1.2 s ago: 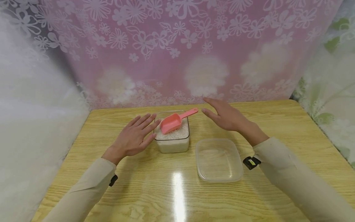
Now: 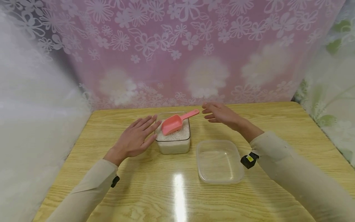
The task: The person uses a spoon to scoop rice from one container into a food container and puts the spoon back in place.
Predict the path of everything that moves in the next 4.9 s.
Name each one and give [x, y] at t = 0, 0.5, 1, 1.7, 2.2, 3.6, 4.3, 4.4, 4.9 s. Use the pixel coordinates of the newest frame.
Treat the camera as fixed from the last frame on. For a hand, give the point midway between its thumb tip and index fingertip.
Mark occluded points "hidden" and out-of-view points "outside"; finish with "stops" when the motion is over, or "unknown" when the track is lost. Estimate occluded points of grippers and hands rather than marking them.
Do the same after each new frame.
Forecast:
pink plastic scoop: [175, 122] [175, 122] [175, 122] [175, 122] [176, 122] [181, 117] [185, 111] [184, 111] [182, 115]
right hand: [207, 105] [206, 107] [201, 110] [197, 111] [198, 110] [201, 100] [194, 93] [192, 94] [191, 99]

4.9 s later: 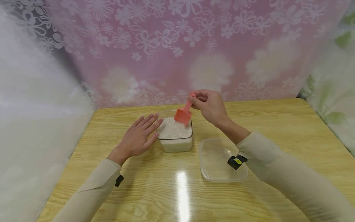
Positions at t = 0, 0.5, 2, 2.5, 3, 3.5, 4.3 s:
pink plastic scoop: [184, 113] [183, 119] [183, 121] [183, 117] [185, 115] [188, 114] [201, 117]
right hand: [193, 97] [196, 99] [203, 106] [205, 104] [207, 102] [210, 102] [221, 105]

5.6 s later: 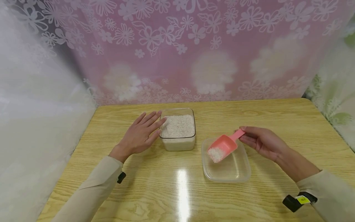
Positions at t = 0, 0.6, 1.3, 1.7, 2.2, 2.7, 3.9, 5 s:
pink plastic scoop: [225, 146] [223, 150] [223, 155] [222, 158] [222, 159] [222, 158] [220, 153] [220, 148]
right hand: [246, 129] [243, 132] [241, 135] [239, 136] [237, 136] [239, 136] [238, 134] [238, 129]

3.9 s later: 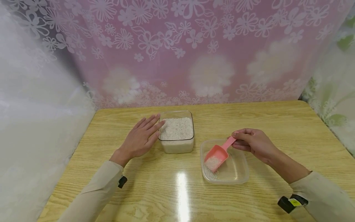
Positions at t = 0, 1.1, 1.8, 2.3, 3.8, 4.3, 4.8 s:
pink plastic scoop: [219, 155] [219, 149] [224, 146] [227, 146] [218, 125] [202, 116] [191, 116]
right hand: [236, 135] [235, 130] [237, 131] [241, 130] [240, 108] [224, 101] [213, 101]

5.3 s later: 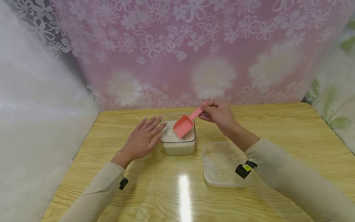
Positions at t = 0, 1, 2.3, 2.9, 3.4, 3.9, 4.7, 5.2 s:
pink plastic scoop: [186, 123] [182, 129] [190, 120] [200, 119] [214, 125] [226, 136] [226, 145] [227, 147]
right hand: [205, 106] [201, 114] [213, 109] [222, 108] [236, 114] [248, 123] [249, 131] [250, 134]

